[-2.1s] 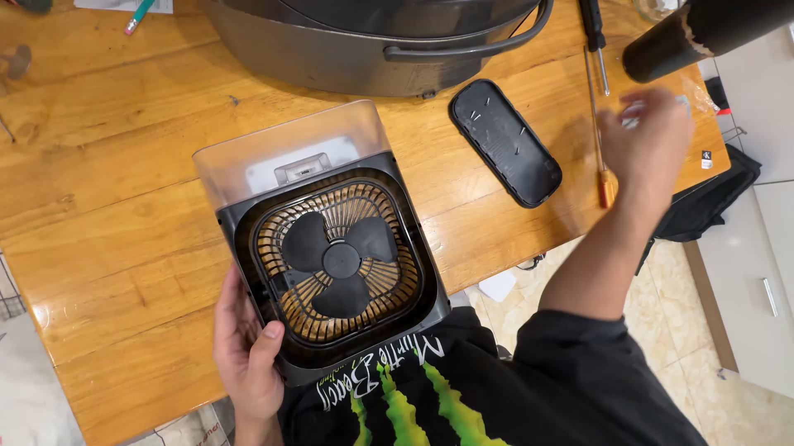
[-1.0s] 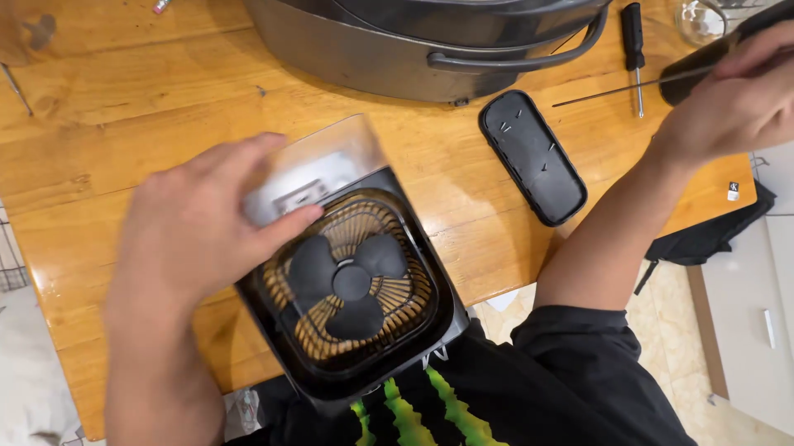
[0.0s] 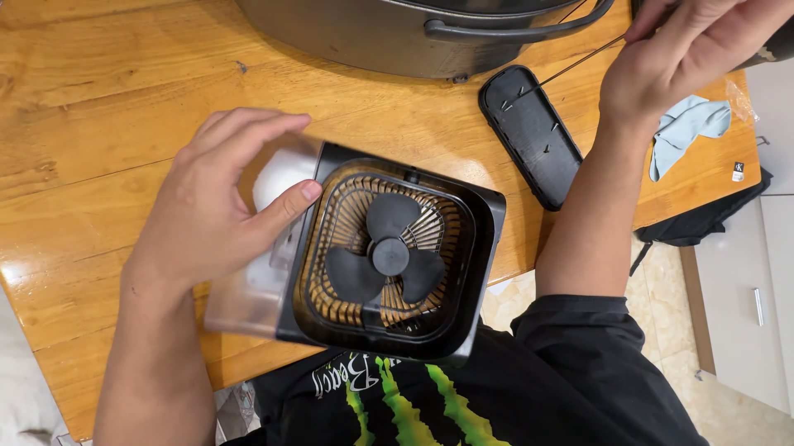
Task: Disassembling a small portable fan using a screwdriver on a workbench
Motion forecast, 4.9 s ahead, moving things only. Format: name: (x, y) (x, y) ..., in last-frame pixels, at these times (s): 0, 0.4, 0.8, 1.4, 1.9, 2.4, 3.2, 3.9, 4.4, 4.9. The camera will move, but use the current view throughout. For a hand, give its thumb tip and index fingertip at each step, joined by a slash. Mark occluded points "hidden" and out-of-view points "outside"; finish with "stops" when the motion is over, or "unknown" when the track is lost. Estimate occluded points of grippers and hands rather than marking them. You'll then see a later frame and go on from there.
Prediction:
black portable fan with translucent tank: (362, 250) (356, 263) (354, 264) (354, 263) (357, 271) stops
long screwdriver with orange and red handle: (624, 36) (658, 55) (577, 58) (548, 57) (540, 49) (428, 59) (403, 58) (495, 40) (513, 50) (510, 52)
small silver screw: (520, 90) (451, 125) (347, 177) (322, 155) (261, 83) (261, 83) (254, 68) (285, 124) (316, 173) (318, 177)
left hand: (318, 188)/(308, 126) (319, 190)/(317, 147) (319, 198)/(327, 149) (324, 195)/(326, 142) (306, 180)/(300, 123) (237, 104)/(261, 88) (245, 108)/(259, 74) (242, 125)/(274, 104) (294, 174)/(323, 144) (298, 172)/(327, 158)
right hand: outside (768, 11)/(696, 52) (717, 43)/outside (654, 40)/outside (624, 28)/outside (461, 54)/(465, 44) (437, 59)/(437, 49) (567, 2)/outside outside outside

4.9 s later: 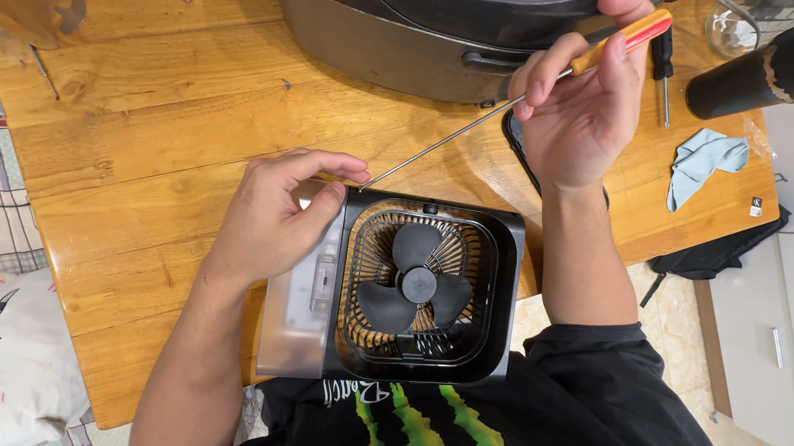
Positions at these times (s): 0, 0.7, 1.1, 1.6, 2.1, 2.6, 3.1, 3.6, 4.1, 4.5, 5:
black portable fan with translucent tank: (390, 281) (391, 282) (390, 283) (383, 280) (366, 257) (360, 258) stops
long screwdriver with orange and red handle: (546, 85) (540, 85) (565, 81) (686, 87) (684, 76) (703, 88) (703, 88) (675, 73) (668, 75) (670, 74) (710, 89)
small silver screw: hidden hidden hidden (532, 130) (532, 130) (534, 132) (482, 128) (439, 135) hidden hidden hidden
left hand: (340, 183)/(367, 171) (342, 185)/(364, 179) (343, 186)/(363, 182) (341, 213)/(342, 174) (327, 184)/(339, 161) (418, 164)/(413, 149) (423, 148)/(433, 138) (423, 148)/(432, 130) (424, 148)/(438, 129) (421, 149)/(437, 135) (423, 147)/(436, 136)
right hand: (615, 38)/(597, 17) (606, 39)/(588, 17) (647, 31)/(632, 7) outside/(721, 72) (766, 36)/outside (779, 53)/outside outside/(753, 87) (793, 65)/(760, 33) (776, 67)/(761, 32) (768, 69)/(763, 32) outside

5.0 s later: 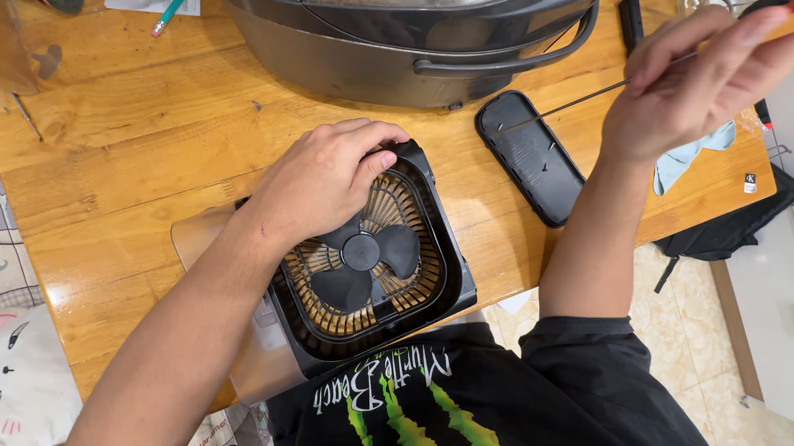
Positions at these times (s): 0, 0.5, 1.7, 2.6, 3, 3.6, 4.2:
black portable fan with translucent tank: (330, 266) (329, 265) (275, 230) (279, 238) stops
long screwdriver with orange and red handle: (664, 68) (629, 56) (648, 97) (598, 103) (595, 101) (624, 88) (629, 80)
small silver screw: (500, 126) (501, 124) (450, 197) (429, 224) hidden hidden hidden
left hand: (389, 151)/(402, 139) (382, 154)/(399, 140) (419, 237)/(420, 188) (440, 239)/(431, 222) (437, 230)/(426, 221) (435, 228)/(424, 228) (436, 230)/(426, 228)
right hand: (746, 27)/outside (674, 14)/outside (789, 51)/(683, 96) (715, 66)/(675, 20) (704, 56)/(661, 27) (743, 23)/outside (744, 15)/(688, 54)

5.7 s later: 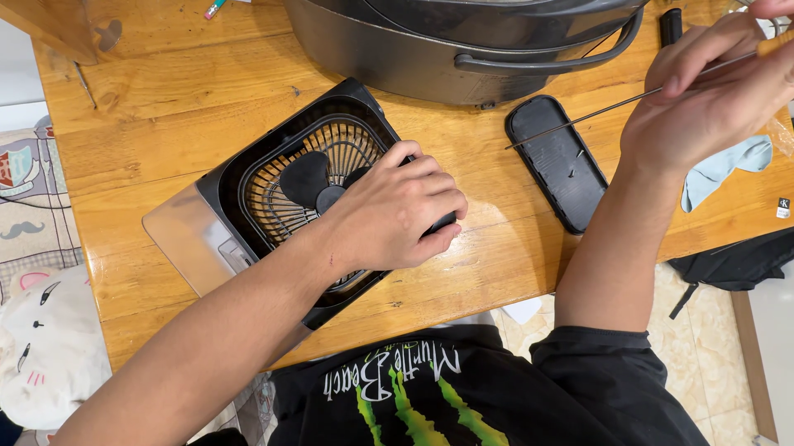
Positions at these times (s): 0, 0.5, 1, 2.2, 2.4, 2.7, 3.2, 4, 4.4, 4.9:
long screwdriver with orange and red handle: (670, 87) (667, 86) (668, 85) (694, 84) (691, 79) (696, 80) (709, 95) (604, 142) (532, 155) (537, 151)
small silver screw: (579, 152) (579, 152) (579, 152) (579, 152) (579, 152) (579, 153) (539, 160) (417, 275) (376, 278) (375, 276)
left hand: (461, 226)/(451, 221) (461, 226)/(451, 221) (461, 225)/(450, 221) (458, 226)/(448, 221) (458, 226)/(449, 220) (458, 227)/(450, 221) (455, 239)/(458, 214) (351, 267)/(391, 246) (355, 266)/(374, 266) (367, 283)/(383, 266)
right hand: outside/(747, 16) outside/(741, 18) outside/(747, 17) outside (781, 24)/outside outside/(740, 2) outside/(725, 106) (735, 107)/(633, 95) (636, 116)/(537, 122) (638, 116)/(542, 120)

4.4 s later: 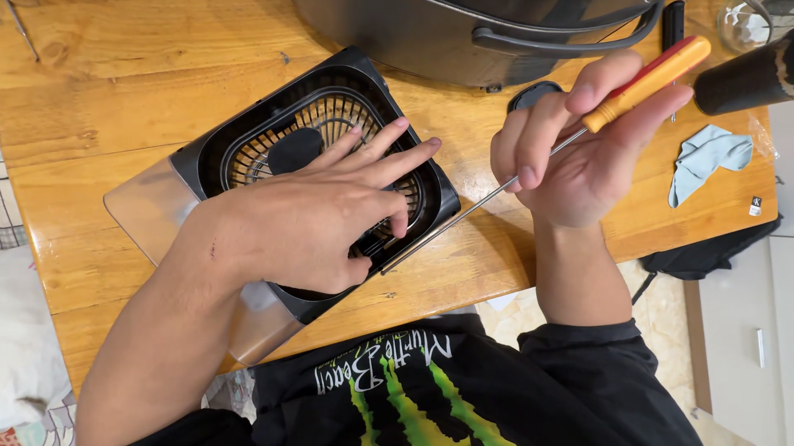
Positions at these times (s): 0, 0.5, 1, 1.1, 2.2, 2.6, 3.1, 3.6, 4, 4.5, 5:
long screwdriver with orange and red handle: (564, 144) (569, 140) (556, 144) (558, 144) (708, 105) (689, 92) (682, 89) (687, 143) (619, 178) (487, 202) (495, 199)
small silver screw: (573, 165) (573, 165) (573, 165) (573, 165) (573, 165) (573, 165) (568, 165) (525, 188) (430, 293) (327, 323) (325, 315)
left hand: (353, 257)/(374, 257) (366, 276)/(384, 258) (371, 275)/(386, 252) (368, 273)/(386, 252) (380, 271)/(389, 259) (373, 277)/(392, 247) (328, 273)/(367, 233) (328, 316)/(331, 297) (321, 303)/(332, 291) (287, 315)/(308, 300) (319, 333)/(320, 304)
right hand: (686, 105)/(576, 107) (686, 105)/(581, 105) (667, 109)/(560, 114) (667, 109)/(560, 113) outside/(753, 53) (788, 40)/(713, 63) (762, 43)/(696, 64) outside/(766, 68) (729, 132)/(673, 141) (582, 168)/(497, 188) (594, 167)/(506, 186)

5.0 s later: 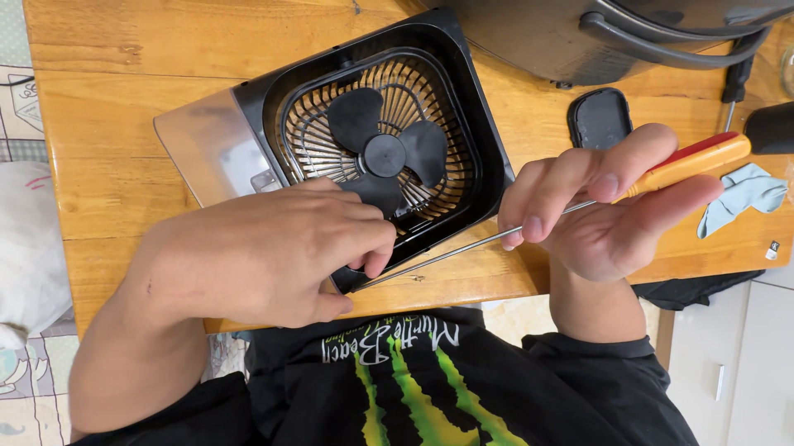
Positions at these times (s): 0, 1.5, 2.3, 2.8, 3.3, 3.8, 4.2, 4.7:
black portable fan with translucent tank: (342, 164) (348, 162) (404, 214) (397, 211) (388, 214) (391, 228) stops
long screwdriver with orange and red handle: (583, 204) (605, 162) (710, 84) (743, 119) (654, 41) (666, 97) (639, 105) (635, 100)
left hand: (348, 309)/(355, 281) (350, 295)/(371, 267) (341, 299)/(354, 313) (292, 188)/(300, 230) (421, 153)/(459, 101) (488, 162)/(480, 128) (487, 160)/(475, 129) (497, 144)/(484, 133)
right hand: (710, 189)/(603, 193) (735, 123)/(629, 136) outside (790, 115)/outside (604, 60)/(610, 21) (526, 133)/(555, 115) (507, 140)/(548, 123) (531, 129)/(520, 120)

